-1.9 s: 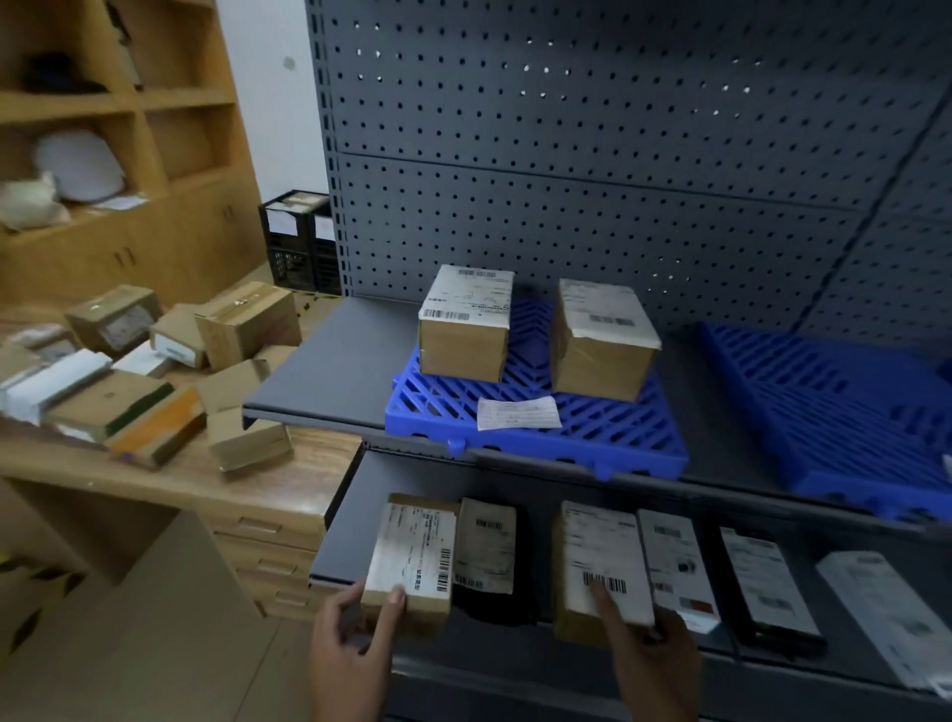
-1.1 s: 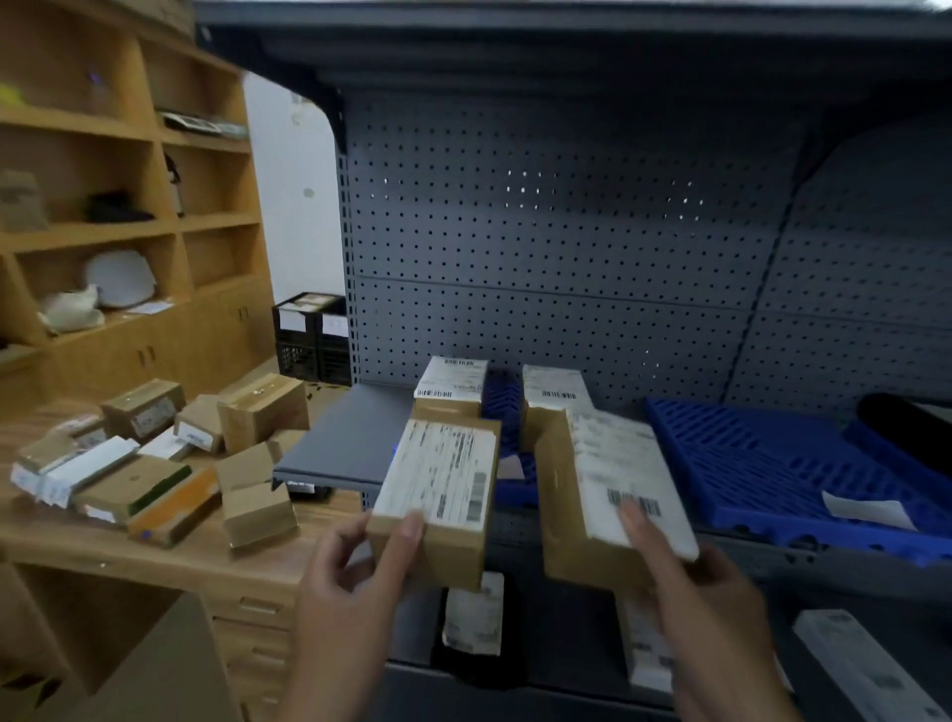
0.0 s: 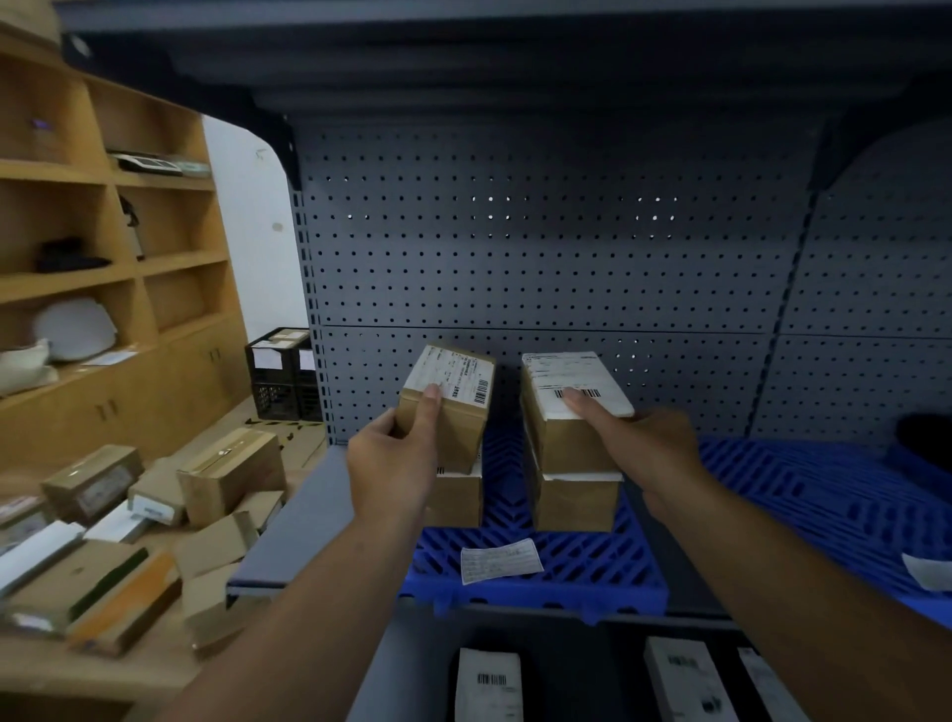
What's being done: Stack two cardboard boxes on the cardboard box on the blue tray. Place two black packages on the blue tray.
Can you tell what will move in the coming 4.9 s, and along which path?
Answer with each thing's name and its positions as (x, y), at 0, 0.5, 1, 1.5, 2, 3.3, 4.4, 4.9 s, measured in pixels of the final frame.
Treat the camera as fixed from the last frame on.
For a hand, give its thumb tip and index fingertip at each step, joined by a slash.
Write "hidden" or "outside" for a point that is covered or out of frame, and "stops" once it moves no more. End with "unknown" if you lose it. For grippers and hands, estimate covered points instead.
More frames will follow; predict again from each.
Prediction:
cardboard box with shipping label: (448, 403) (436, 413) (437, 410) (435, 412) (434, 411) (433, 418) stops
cardboard box with white top: (573, 409) (573, 414) (572, 414) (571, 416) (568, 417) (555, 418) stops
left hand: (432, 383)/(445, 418) (430, 394)/(379, 402) (487, 430)/(377, 383) (482, 431)/(376, 391) (485, 441)/(384, 392) outside/(603, 677) outside outside
right hand: (565, 387)/(594, 410) (571, 387)/(595, 419) (575, 383)/(592, 417) (580, 379)/(598, 416) (578, 387)/(595, 417) (810, 704)/(829, 671) outside outside

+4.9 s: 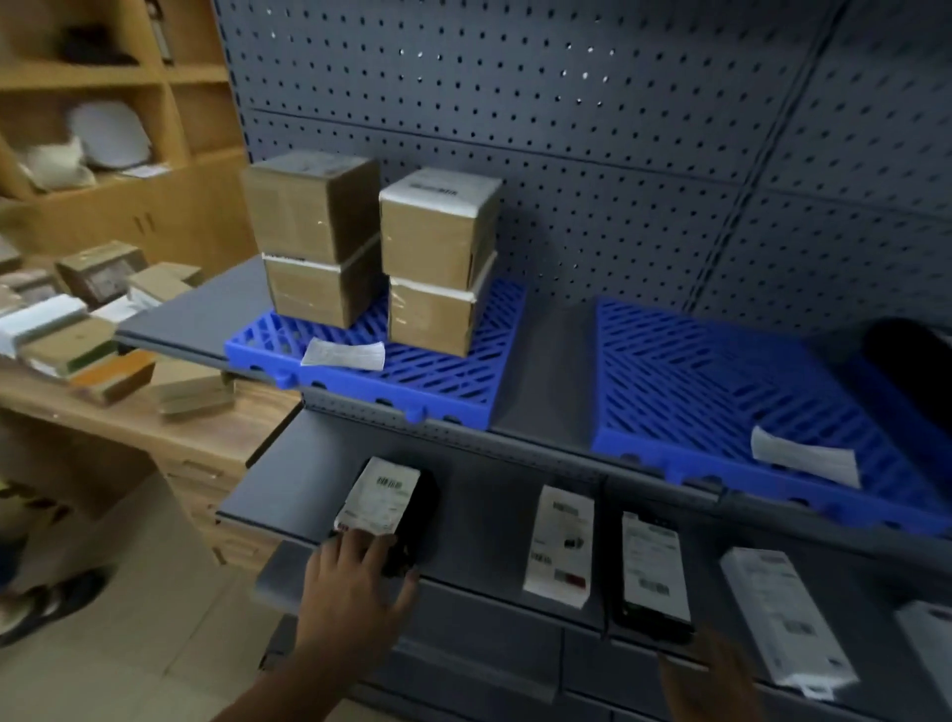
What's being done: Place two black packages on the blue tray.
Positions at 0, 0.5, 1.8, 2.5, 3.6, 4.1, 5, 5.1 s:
black plastic-wrapped package: (387, 506) (387, 506) (387, 506) (387, 509) (442, 553) (580, 637) outside outside
black box with shipping label: (653, 575) (653, 575) (653, 575) (647, 563) (680, 588) (757, 696) outside outside
left hand: (415, 586)/(391, 568) (422, 591)/(405, 576) (390, 565)/(357, 541) (388, 562)/(339, 539) (443, 568)/(408, 545) unknown
right hand: outside/(627, 702) (696, 656)/(741, 626) (643, 611)/(701, 615) (621, 600)/(687, 621) (690, 619)/(713, 636) outside outside outside

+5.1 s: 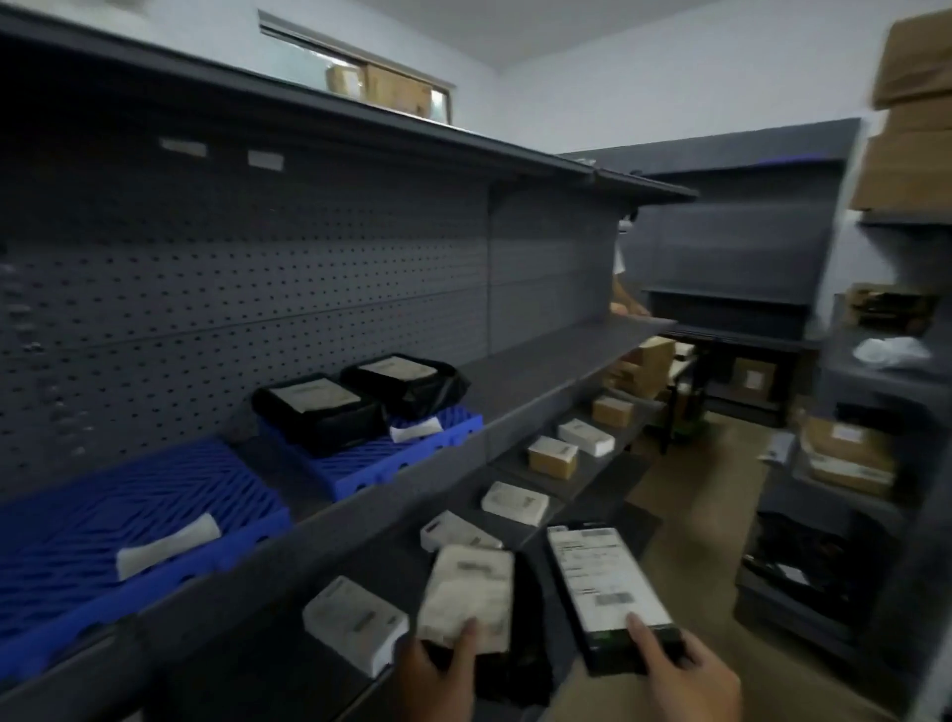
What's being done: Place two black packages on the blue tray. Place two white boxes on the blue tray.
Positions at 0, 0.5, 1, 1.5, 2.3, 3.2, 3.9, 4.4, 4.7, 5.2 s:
black plastic-wrapped package: (482, 615) (414, 370) (311, 371) (302, 391) (309, 390) stops
black box with shipping label: (610, 592) (516, 369) (421, 342) (409, 358) stops
left hand: (471, 613)/(429, 615) (406, 358)/(392, 364) (315, 347)/(325, 374) (318, 366)/(299, 399) (335, 357)/(270, 366) (431, 446)/(401, 418) (408, 607)/(359, 602) outside outside outside
right hand: (616, 621)/(634, 643) (528, 369)/(536, 390) (439, 334)/(451, 341) (431, 342)/(435, 353) (430, 346)/(444, 347) (443, 434)/(436, 406) (446, 571)/(429, 542) (387, 641)/(383, 602) (370, 661)/(373, 613) (358, 657)/(359, 605)

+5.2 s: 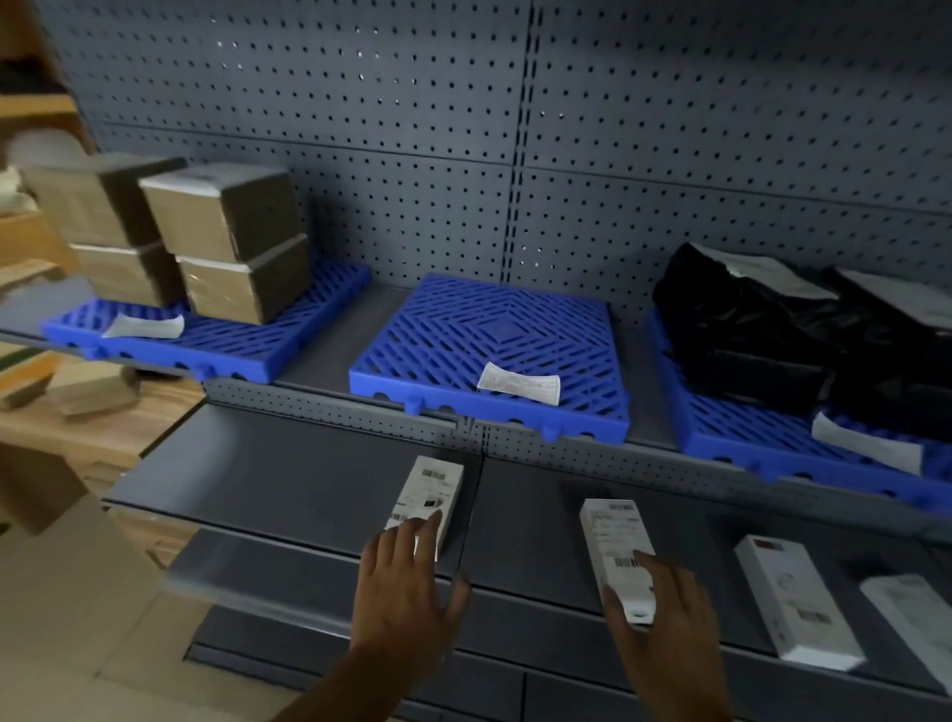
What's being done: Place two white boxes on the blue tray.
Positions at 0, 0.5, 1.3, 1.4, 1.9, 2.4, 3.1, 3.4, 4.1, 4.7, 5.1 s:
white box with product picture: (425, 503) (425, 503) (424, 506) (423, 506) (431, 507) (445, 527) (425, 605) (415, 624) (449, 566) (438, 300) (443, 292)
white box with hang tab: (620, 555) (620, 555) (622, 553) (622, 551) (612, 544) (608, 575) (592, 604) (597, 616) (654, 549) (639, 331) (583, 326)
left hand: (466, 574)/(434, 526) (435, 550)/(409, 508) (418, 524)/(390, 513) (423, 527)/(393, 514) (430, 528)/(415, 523) (423, 531)/(419, 530) (401, 628)/(383, 624) (391, 659)/(371, 649) (379, 608)/(359, 587) (382, 298)/(373, 293) (409, 284)/(400, 286)
right hand: (608, 607)/(638, 565) (599, 621)/(627, 591) (596, 572)/(652, 574) (591, 572)/(651, 576) (590, 584)/(640, 554) (613, 591)/(634, 588) (606, 643)/(630, 626) (615, 663)/(642, 642) (707, 643)/(739, 621) (676, 338)/(691, 338) (615, 310)/(620, 331)

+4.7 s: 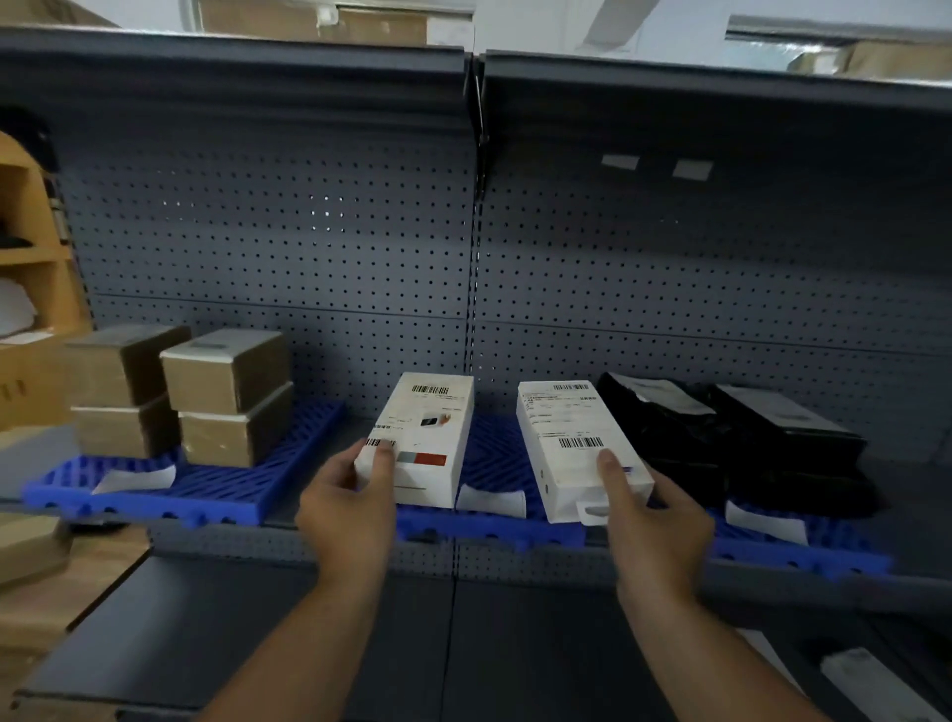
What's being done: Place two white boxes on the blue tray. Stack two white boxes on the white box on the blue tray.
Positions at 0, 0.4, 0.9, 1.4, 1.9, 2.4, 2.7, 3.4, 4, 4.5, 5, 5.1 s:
white box with hang tab: (580, 448) (537, 439) (527, 441) (528, 441) (529, 439) (537, 443) stops
left hand: (378, 441)/(368, 437) (392, 423)/(383, 424) (417, 432)/(408, 420) (420, 429)/(408, 424) (415, 430)/(406, 424) (417, 432)/(406, 424) (418, 433)/(406, 430) (561, 500)/(558, 488) outside (909, 710)/(877, 704) (856, 701)/(808, 686) (852, 710)/(796, 696)
right hand: (607, 455)/(618, 454) (560, 432)/(566, 448) (545, 436)/(566, 463) (547, 431)/(573, 458) (547, 431)/(575, 461) (473, 550)/(471, 509) (464, 533)/(477, 501) (559, 554)/(566, 512) outside outside outside outside

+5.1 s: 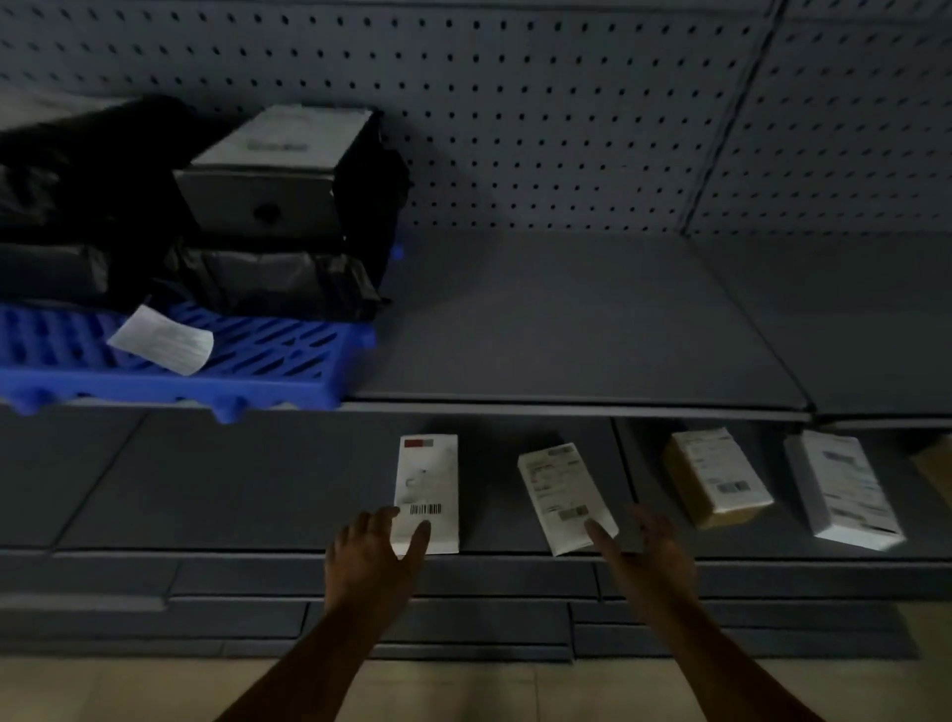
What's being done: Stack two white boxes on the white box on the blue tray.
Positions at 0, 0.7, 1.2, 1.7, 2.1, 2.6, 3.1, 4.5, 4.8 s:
white box with red corner mark: (427, 493) (432, 492) (379, 544) (116, 696) outside outside outside outside outside
white box with shipping label: (567, 497) (556, 491) (515, 484) (301, 557) outside outside outside outside outside
left hand: (427, 525)/(399, 508) (468, 524)/(410, 502) (383, 561)/(348, 553) outside outside outside outside outside outside
right hand: (588, 532)/(626, 514) (542, 532)/(589, 497) (503, 518)/(531, 492) (288, 623)/(319, 565) outside outside outside outside outside

